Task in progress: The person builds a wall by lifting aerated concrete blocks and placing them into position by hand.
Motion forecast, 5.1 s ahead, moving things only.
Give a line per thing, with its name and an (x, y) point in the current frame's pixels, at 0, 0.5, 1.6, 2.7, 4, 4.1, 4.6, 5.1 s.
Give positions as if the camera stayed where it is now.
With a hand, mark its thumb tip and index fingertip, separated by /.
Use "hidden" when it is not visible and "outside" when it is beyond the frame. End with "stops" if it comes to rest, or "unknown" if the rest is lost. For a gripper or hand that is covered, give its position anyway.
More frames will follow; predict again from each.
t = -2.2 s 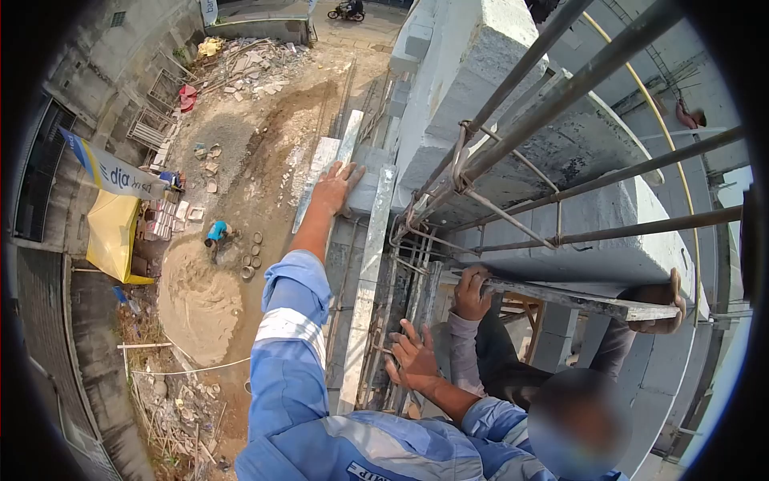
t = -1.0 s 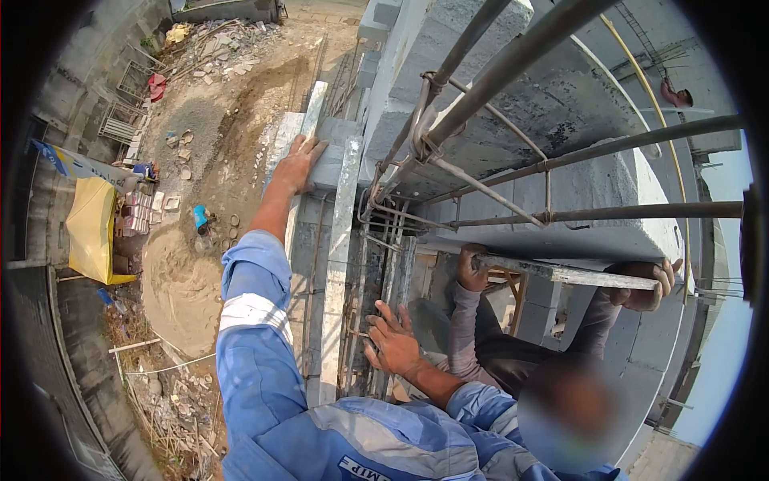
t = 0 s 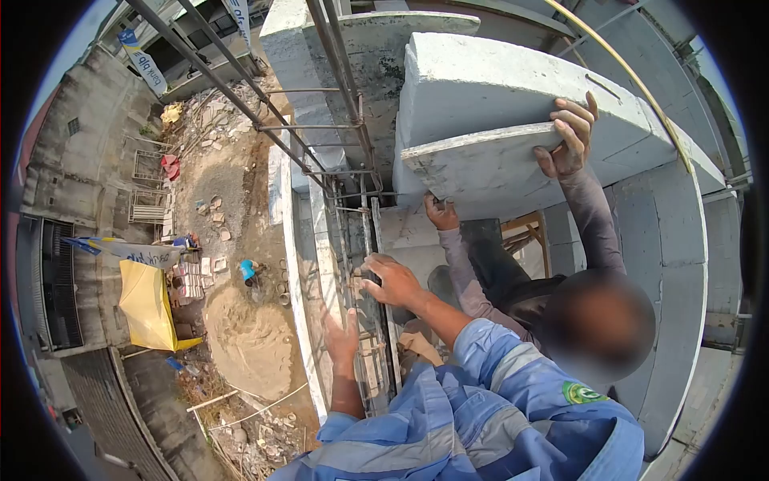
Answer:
grey cement-stained formwork board: (481, 172) (484, 181) (348, 87) (342, 82) (337, 86) (334, 86) (348, 92) (353, 82)
left hand: (350, 309)/(318, 301) (350, 304)/(318, 301) (330, 188)/(299, 182) (322, 187)/(304, 183) (339, 189)/(307, 179) (349, 198)/(298, 193) (381, 231)/(330, 218) (382, 229)/(330, 219)
right hand: (366, 283)/(367, 267) (474, 165)/(478, 127) (258, 26)/outside (363, 13)/outside (402, 126)/(416, 57) (402, 125)/(417, 56) (400, 124)/(419, 72) (403, 123)/(421, 82)

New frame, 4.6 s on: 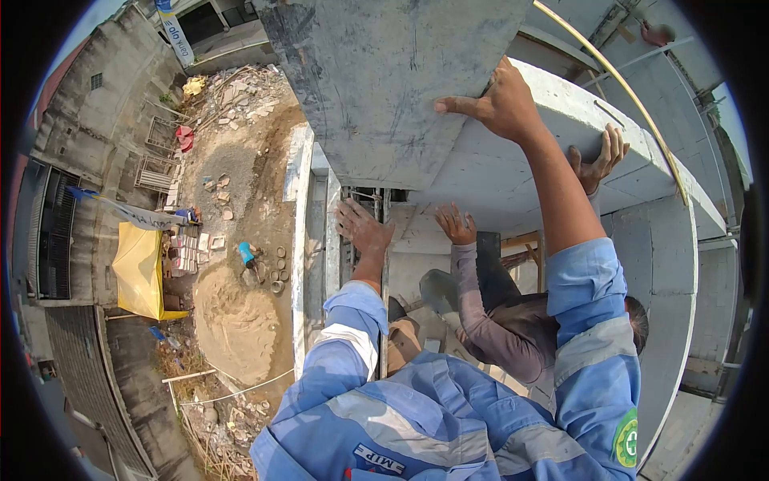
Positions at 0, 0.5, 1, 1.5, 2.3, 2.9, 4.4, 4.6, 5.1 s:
grey cement-stained formwork board: (390, 82) (398, 74) (433, 62) (441, 52) (387, 58) (411, 67) (442, 61) (428, 59) (241, 33)
left hand: (392, 221)/(347, 200) (394, 218)/(347, 201) (361, 179)/(341, 165) (353, 181)/(340, 167) (349, 183)/(340, 172) (351, 183)/(339, 169) (365, 152)/(333, 146) (355, 151)/(330, 151) (306, 169)/(281, 142)
right hand: (435, 114)/(457, 75) (438, 114)/(457, 83) (459, 123)/(475, 87) (451, 112)/(469, 84) (445, 122)/(447, 73) (452, 119)/(462, 80) (460, 116)/(471, 82) (449, 121)/(463, 86) (238, 119)/(249, 94)

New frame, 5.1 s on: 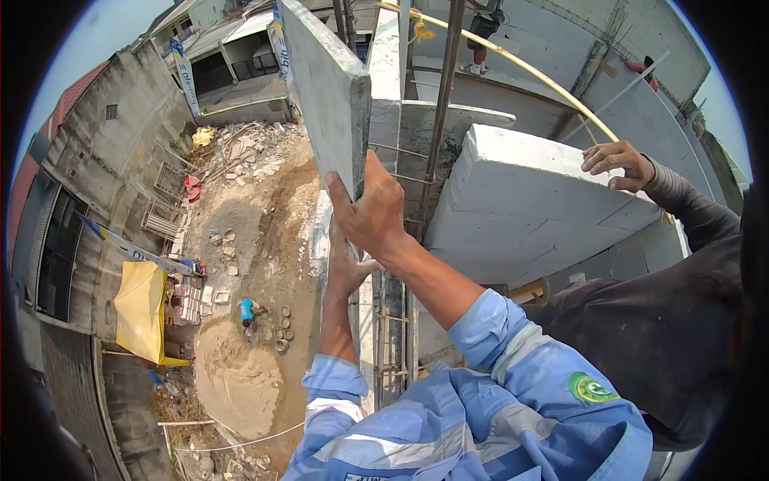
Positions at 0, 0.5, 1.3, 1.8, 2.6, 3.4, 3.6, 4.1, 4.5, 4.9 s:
grey cement-stained formwork board: (330, 102) (328, 126) (358, 134) (392, 122) (463, 181) (673, 431) (673, 431) hidden hidden hidden
left hand: (366, 231)/(340, 205) (362, 205)/(352, 198) (370, 224)/(366, 214) (367, 225)/(364, 211) (378, 266)/(357, 249) (397, 408)/(382, 392) (424, 419)/(405, 405) (568, 437)/(566, 420) (690, 324)/(692, 313) (690, 328)/(694, 318)
right hand: (333, 182)/(342, 162) (431, 189)/(432, 179) (508, 150)/(517, 141) (508, 151)/(515, 141) (514, 241)/(524, 220) (666, 430)/(676, 425) (663, 430)/(674, 425) (664, 433)/(673, 428) stops

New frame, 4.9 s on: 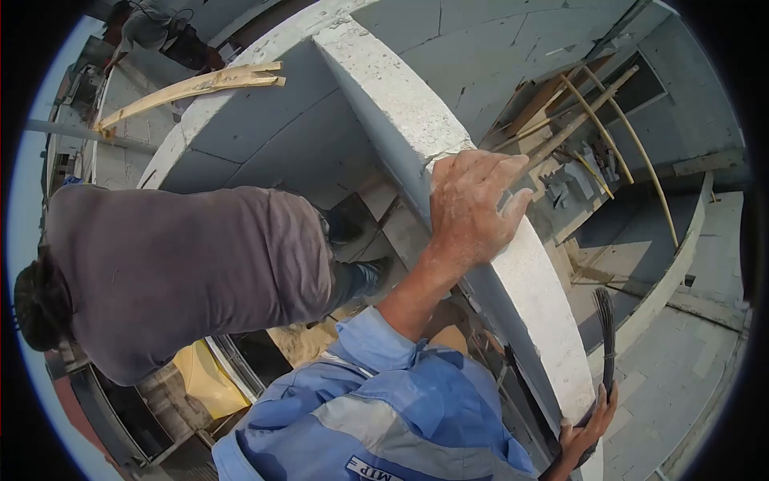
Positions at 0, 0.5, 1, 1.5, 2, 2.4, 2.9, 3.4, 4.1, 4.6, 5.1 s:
left hand: (525, 195)/(524, 164) (512, 168)/(510, 150) (294, 36)/(274, 26) (308, 47)/(294, 38) (309, 48)/(289, 35) (218, 52)/(200, 63) (209, 73)/(189, 90) (208, 70)/(193, 79) (212, 73)/(199, 78) (295, 51)/(274, 36) (559, 269)/(537, 243)
right hand: (563, 416)/(607, 385) (494, 288)/(546, 211) (415, 122)/(453, 71) (382, 128)/(410, 84) (391, 167)/(415, 120) (410, 159)/(427, 118) (413, 147)/(420, 118) (457, 154)/(471, 113) (479, 282)/(528, 231) (472, 264)/(519, 213) (592, 456)/(610, 454)

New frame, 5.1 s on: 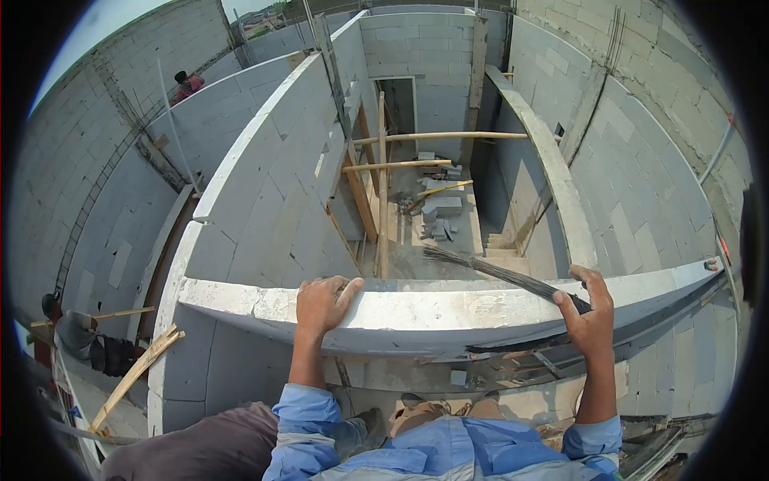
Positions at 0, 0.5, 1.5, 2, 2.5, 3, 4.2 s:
left hand: (358, 283)/(346, 287) (449, 272)/(436, 250) (643, 279)/(625, 256) (700, 305)/(702, 285) (652, 380)/(653, 377) (635, 377)/(633, 372) (613, 376)/(609, 365)
right hand: (558, 297)/(574, 273) (612, 290)/(624, 276) outside (587, 469)/(577, 475) (544, 454)/(529, 454) (543, 441)/(531, 436) outside

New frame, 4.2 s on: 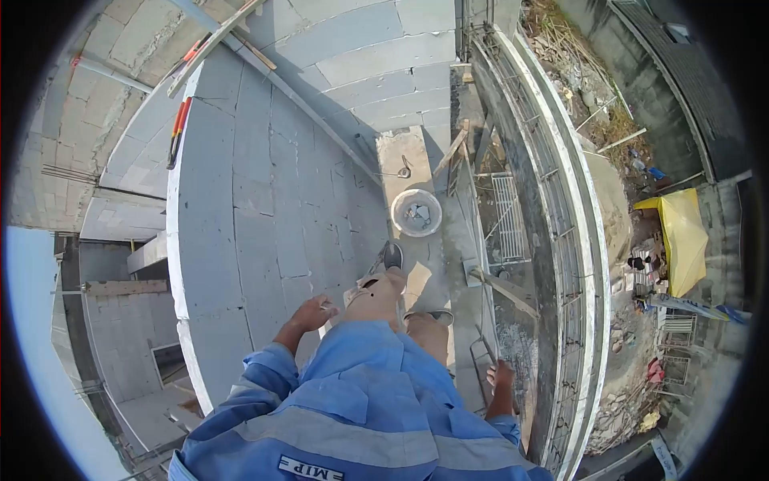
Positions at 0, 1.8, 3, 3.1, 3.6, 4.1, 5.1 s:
left hand: (338, 308)/(330, 300) (380, 275)/(374, 265) (392, 191)/(381, 198) (388, 188)/(381, 199) (386, 187)/(383, 200) (387, 188)/(382, 198) (384, 201)/(375, 210)
right hand: (499, 359)/(496, 358) (434, 243)/(451, 236) (449, 126)/(456, 122) (474, 100)/(481, 86) (515, 93)/(539, 83) (465, 83)/(483, 73) (452, 160)/(453, 152)

